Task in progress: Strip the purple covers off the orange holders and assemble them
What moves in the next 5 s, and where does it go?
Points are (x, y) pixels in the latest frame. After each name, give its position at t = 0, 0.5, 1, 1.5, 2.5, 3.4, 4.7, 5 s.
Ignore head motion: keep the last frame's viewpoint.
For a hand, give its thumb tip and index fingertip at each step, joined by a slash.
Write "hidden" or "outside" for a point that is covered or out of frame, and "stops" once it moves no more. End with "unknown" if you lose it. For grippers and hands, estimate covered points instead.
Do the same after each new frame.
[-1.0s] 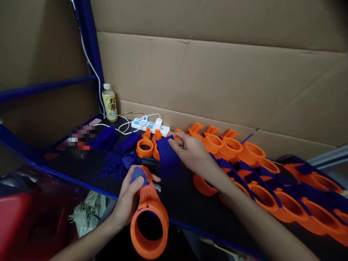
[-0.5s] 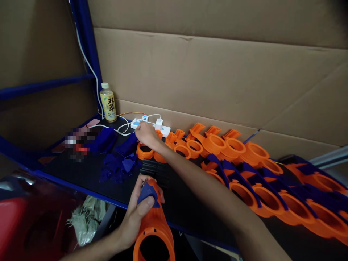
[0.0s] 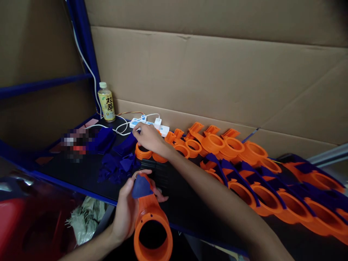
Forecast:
orange ring holder: (152, 225) (150, 228) (148, 229) (142, 221) (131, 216) (133, 212) (283, 161) (278, 161)
small purple cover: (141, 186) (146, 178) (137, 156) hidden hidden hidden hidden hidden
black insert: hidden hidden (143, 179) (138, 175) (130, 169) (156, 176) hidden hidden
serrated metal blade: hidden (142, 170) (143, 173) (139, 169) (147, 186) (151, 189) hidden hidden
left hand: (134, 175)/(150, 170) (140, 171)/(141, 179) (136, 170)/(139, 176) (138, 171)/(141, 173) (132, 168)/(138, 166) (130, 167)/(137, 168) (158, 192)/(167, 191) (158, 192)/(167, 193)

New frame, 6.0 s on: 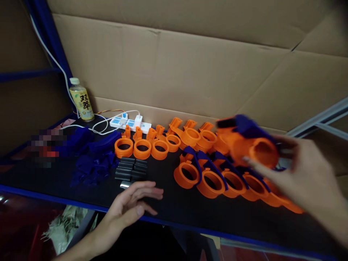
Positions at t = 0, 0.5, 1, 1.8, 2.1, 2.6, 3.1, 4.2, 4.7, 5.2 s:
orange ring holder: (252, 149) (142, 231) (137, 233) (118, 227) (118, 223) (124, 214) (132, 224) (126, 226) (108, 226) (110, 229)
large purple cover: (252, 128) (145, 199) (145, 196) (97, 136) (101, 141) stops
small purple cover: (227, 123) (133, 191) (136, 190) (112, 190) (115, 187) (112, 171) (123, 177) (109, 156) hidden hidden
black insert: hidden hidden hidden hidden hidden hidden hidden (117, 180) (108, 176) (112, 175)
serrated metal blade: hidden hidden hidden hidden hidden hidden (113, 172) (117, 175) (131, 173) (127, 186)
left hand: (143, 203)/(154, 183) (138, 193)/(137, 177) (136, 193)/(136, 185) (116, 190)/(122, 177) (118, 187)/(124, 175) (102, 167)/(121, 163) (117, 172)/(121, 183) (121, 175)/(127, 181) (110, 173)/(117, 170) (115, 172)/(120, 170)
right hand: (234, 163)/(256, 142) (148, 207)/(144, 188) (160, 208)/(147, 190) (99, 126)/(90, 129) (102, 132)/(95, 135) (102, 133)/(94, 136) (127, 181)/(123, 170) (118, 153)/(110, 153) (137, 174)/(134, 177) (136, 183)/(132, 182)

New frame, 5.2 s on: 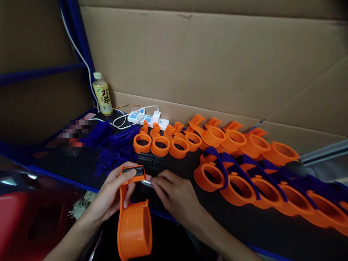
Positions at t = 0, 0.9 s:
orange ring holder: (134, 223) (151, 215)
black insert: (134, 171) (159, 167)
left hand: (137, 168)/(141, 166) (140, 168)/(148, 170)
right hand: (156, 181)/(152, 180) (163, 164)/(161, 160)

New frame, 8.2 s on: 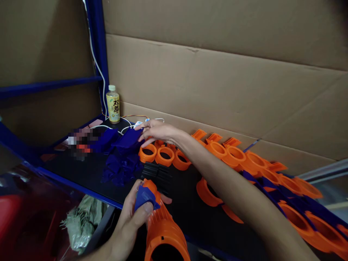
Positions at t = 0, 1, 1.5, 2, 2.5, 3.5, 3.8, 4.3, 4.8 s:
orange ring holder: (165, 236) (165, 234) (150, 231) (155, 220) (159, 230) (153, 244) (151, 235) (147, 232) (138, 219)
small purple cover: (145, 197) (146, 191) (143, 183) (148, 177) (146, 178) (118, 167) (120, 170) stops
black insert: hidden hidden hidden hidden hidden (149, 194) (147, 184) (148, 182) (134, 171)
serrated metal blade: hidden hidden hidden (136, 171) (132, 173) (148, 187) (147, 178) (154, 177) (151, 191)
left hand: (148, 197)/(154, 193) (151, 191)/(155, 187) (148, 183)/(150, 181) (137, 174)/(142, 170) (138, 173)/(142, 187) (146, 183)/(154, 196) (145, 177)/(149, 187) (150, 175)/(151, 185) (132, 165)/(135, 178)
right hand: (142, 138)/(133, 131) (147, 135)/(139, 135) (154, 135)/(142, 132) (149, 187)/(144, 166) (148, 181)/(140, 164) (127, 170)/(112, 165) (143, 151)/(131, 151) (163, 174)/(163, 177) (159, 194)/(157, 195)

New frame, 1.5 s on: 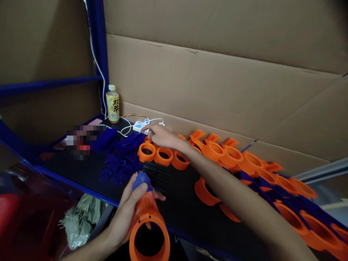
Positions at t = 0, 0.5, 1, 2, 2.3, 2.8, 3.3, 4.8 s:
orange ring holder: (148, 228) (153, 218) (157, 227) (151, 241) (150, 233) (146, 229) (137, 217) (152, 220)
small purple cover: (142, 181) (147, 176) (145, 176) (117, 166) (119, 169) stops
black insert: hidden hidden hidden (147, 192) (146, 182) (147, 181) (134, 170) (163, 171)
serrated metal blade: hidden (135, 170) (132, 171) (147, 185) (146, 176) (153, 176) (149, 190) (158, 193)
left hand: (147, 182)/(149, 179) (136, 172)/(141, 169) (137, 172)/(141, 186) (145, 181)/(153, 195) (144, 175)/(148, 186) (149, 174)/(150, 184) (132, 164)/(134, 176) (144, 170)/(148, 183)
right hand: (153, 135)/(141, 132) (148, 185)/(143, 164) (147, 180)/(139, 163) (126, 169)/(112, 164) (143, 150)/(131, 150) (162, 173)/(161, 176) (157, 193)/(155, 193) (180, 178)/(173, 170)

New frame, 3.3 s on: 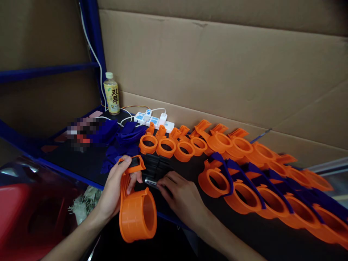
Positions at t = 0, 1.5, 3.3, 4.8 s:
orange ring holder: (137, 210) (156, 213) outside hidden
black insert: (134, 162) (166, 164) hidden hidden
serrated metal blade: (151, 182) (160, 186) stops
left hand: (131, 157)/(134, 169) (145, 163)/(149, 176) (168, 197)/(181, 205) (171, 197)/(181, 204)
right hand: (159, 185)/(158, 186) (183, 171)/(176, 163) outside unknown

